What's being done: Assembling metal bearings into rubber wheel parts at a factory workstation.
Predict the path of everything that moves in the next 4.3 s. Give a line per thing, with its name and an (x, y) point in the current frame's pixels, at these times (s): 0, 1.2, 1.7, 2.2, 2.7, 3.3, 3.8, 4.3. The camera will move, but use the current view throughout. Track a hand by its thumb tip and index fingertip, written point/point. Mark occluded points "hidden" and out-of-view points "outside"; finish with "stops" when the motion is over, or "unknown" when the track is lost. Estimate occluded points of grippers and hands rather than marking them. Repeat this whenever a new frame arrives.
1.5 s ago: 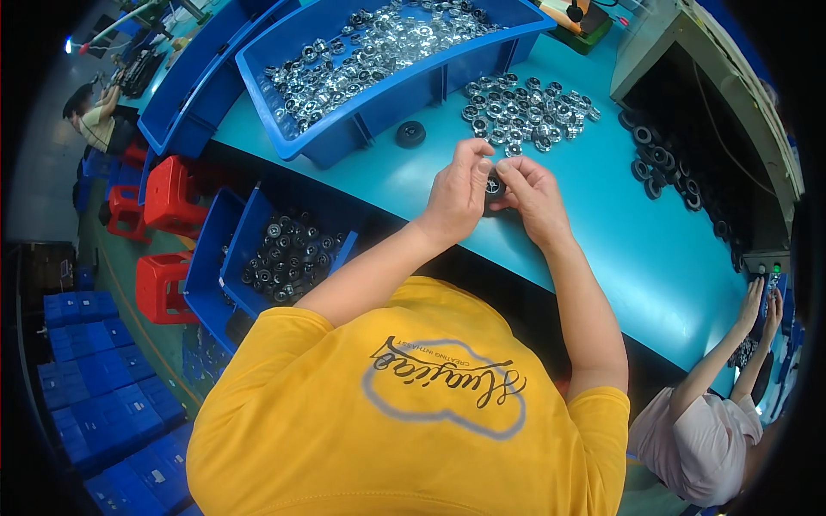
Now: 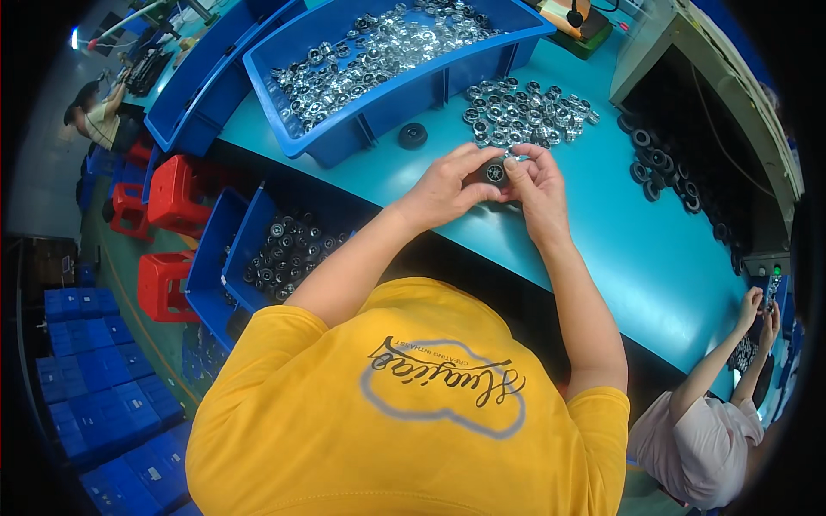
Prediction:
black rubber wheel with metal hub: (496, 172) (474, 172) (414, 164) (420, 159) stops
black rubber wheel with metal hub: (413, 135) (413, 135) (413, 135) (414, 132) (452, 151) (478, 182) (479, 176) (486, 172)
left hand: (496, 194)/(502, 157) (479, 189)/(476, 155) (421, 155)/(409, 129) (408, 145)/(408, 136) (437, 151)/(441, 142) (471, 167)/(478, 164) (477, 179)/(481, 153) (488, 190)/(490, 152)
right hand: (509, 162)/(512, 152) (504, 164)/(500, 155) (508, 164)/(507, 157) (503, 168)/(502, 165) (494, 177)/(498, 151) (483, 197)/(483, 164) (490, 184)/(490, 163) (500, 170)/(495, 159)

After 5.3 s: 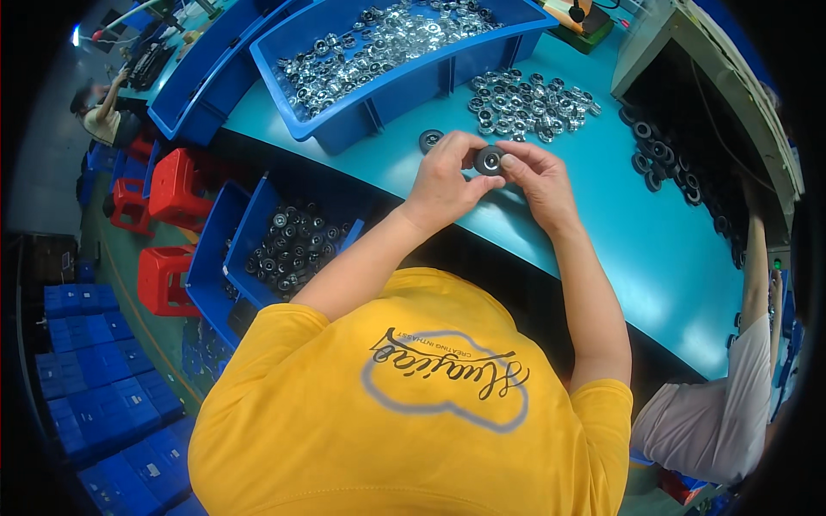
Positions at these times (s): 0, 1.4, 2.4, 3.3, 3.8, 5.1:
black rubber wheel with metal hub: (489, 160) (415, 122) (402, 129) stops
black rubber tire: hidden hidden (657, 182) (532, 147) (535, 156) (512, 139)
shiny metal bearing: hidden hidden hidden hidden (561, 132) (515, 139)
left hand: (500, 182)/(486, 153) (407, 138)/(407, 119) (506, 175)/(517, 164) (516, 140)/(539, 131) (521, 152)/(542, 137) (489, 125)/(522, 140)
right hand: (504, 161)/(496, 147) (496, 167)/(493, 155) (648, 189)/(660, 187) (564, 153)/(569, 132) (560, 141)/(566, 126) (579, 129)/(582, 123)

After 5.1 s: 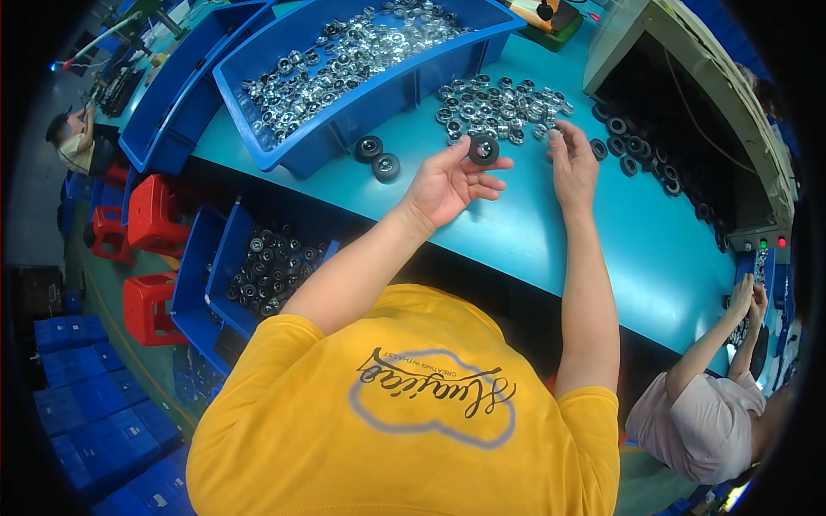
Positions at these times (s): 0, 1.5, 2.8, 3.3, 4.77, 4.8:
shiny metal bearing: (554, 133) (517, 150) (541, 142) (541, 140) hidden hidden
left hand: (458, 138)/(493, 150) (469, 143)/(488, 137) (465, 140)/(498, 142) (458, 138)/(495, 139) (496, 177)/(488, 139) (496, 176)/(488, 139)
right hand: (551, 133)/(554, 125) (518, 161)/(517, 138) (541, 144)/(540, 132) (541, 144)/(540, 132) unknown

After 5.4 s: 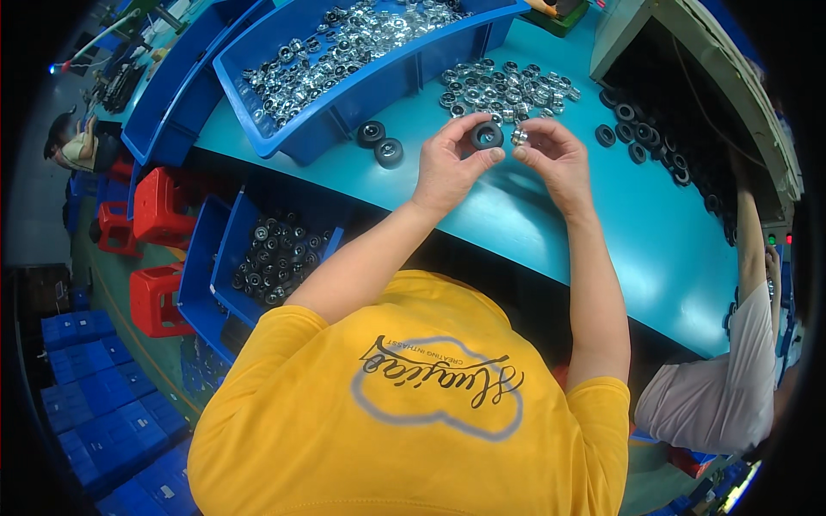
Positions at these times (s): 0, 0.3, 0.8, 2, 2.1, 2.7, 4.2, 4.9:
shiny metal bearing: (519, 137) (510, 139) (522, 132) (503, 142) (503, 142) (488, 142) (484, 135) (496, 137)
left hand: (500, 154)/(490, 120) (496, 146)/(495, 121) (463, 121)/(500, 131) (482, 132)/(504, 130) (482, 132)/(504, 131) (491, 141)/(495, 128) (490, 139)/(495, 124) (502, 156)/(497, 113)
right hand: (515, 153)/(521, 127) (507, 155)/(513, 131) (518, 147)/(524, 124) (498, 156)/(508, 132) (498, 156)/(507, 132) (497, 151)/(501, 124) (501, 147)/(495, 132) (501, 142)/(498, 133)

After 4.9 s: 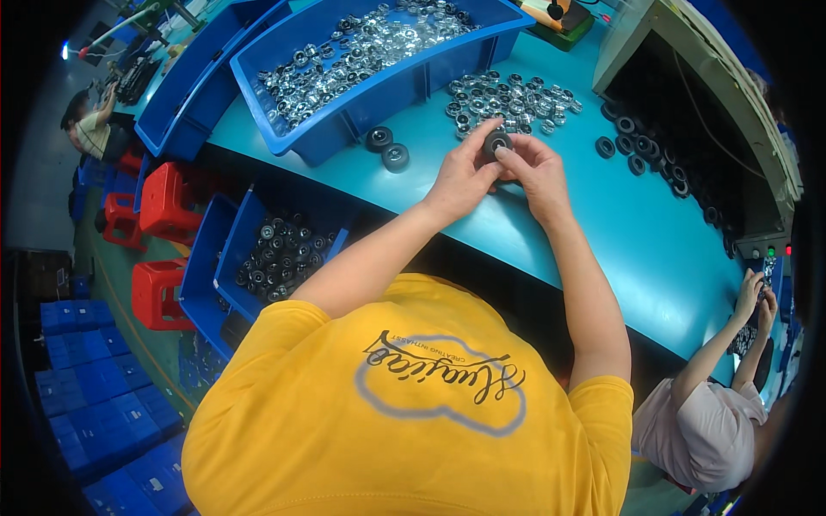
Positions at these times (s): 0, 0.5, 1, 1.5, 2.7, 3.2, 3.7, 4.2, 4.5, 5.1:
black rubber tire: (497, 146) (468, 140) (437, 135) (404, 132) stops
shiny metal bearing: (498, 146) (469, 140) (437, 135) (404, 130) stops
black rubber tire: (605, 147) (607, 148) (608, 148) (489, 148) (482, 156) (482, 158) stops
shiny metal bearing: hidden hidden hidden hidden (523, 135) (532, 143) stops
left hand: (503, 164)/(499, 123) (450, 141)/(435, 110) (439, 141)/(434, 108) (473, 137)/(505, 138) (463, 129)/(508, 145) (464, 129)/(510, 146) (506, 177)/(493, 147) stops
right hand: (502, 151)/(500, 142) (585, 130)/(587, 124) (601, 155)/(610, 146) (497, 168)/(496, 151) (521, 149)/(533, 139) (527, 148)/(535, 141) (531, 151)/(531, 138) (530, 151)/(533, 140) (529, 150)/(532, 134) (529, 153)/(530, 134)

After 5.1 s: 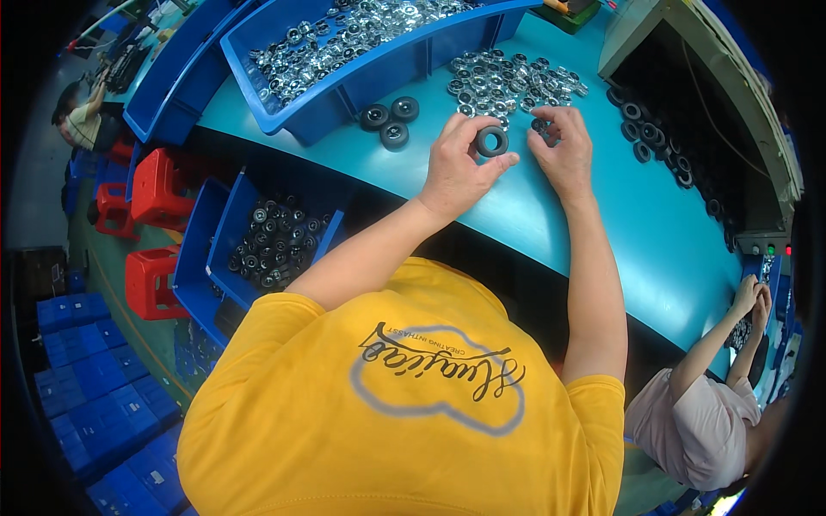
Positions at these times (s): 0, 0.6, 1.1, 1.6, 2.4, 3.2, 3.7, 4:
left hand: (514, 160)/(500, 129) (525, 170)/(504, 131) (526, 175)/(506, 131) (526, 174)/(505, 130) (526, 173)/(504, 129) (465, 115)/(506, 127) stops

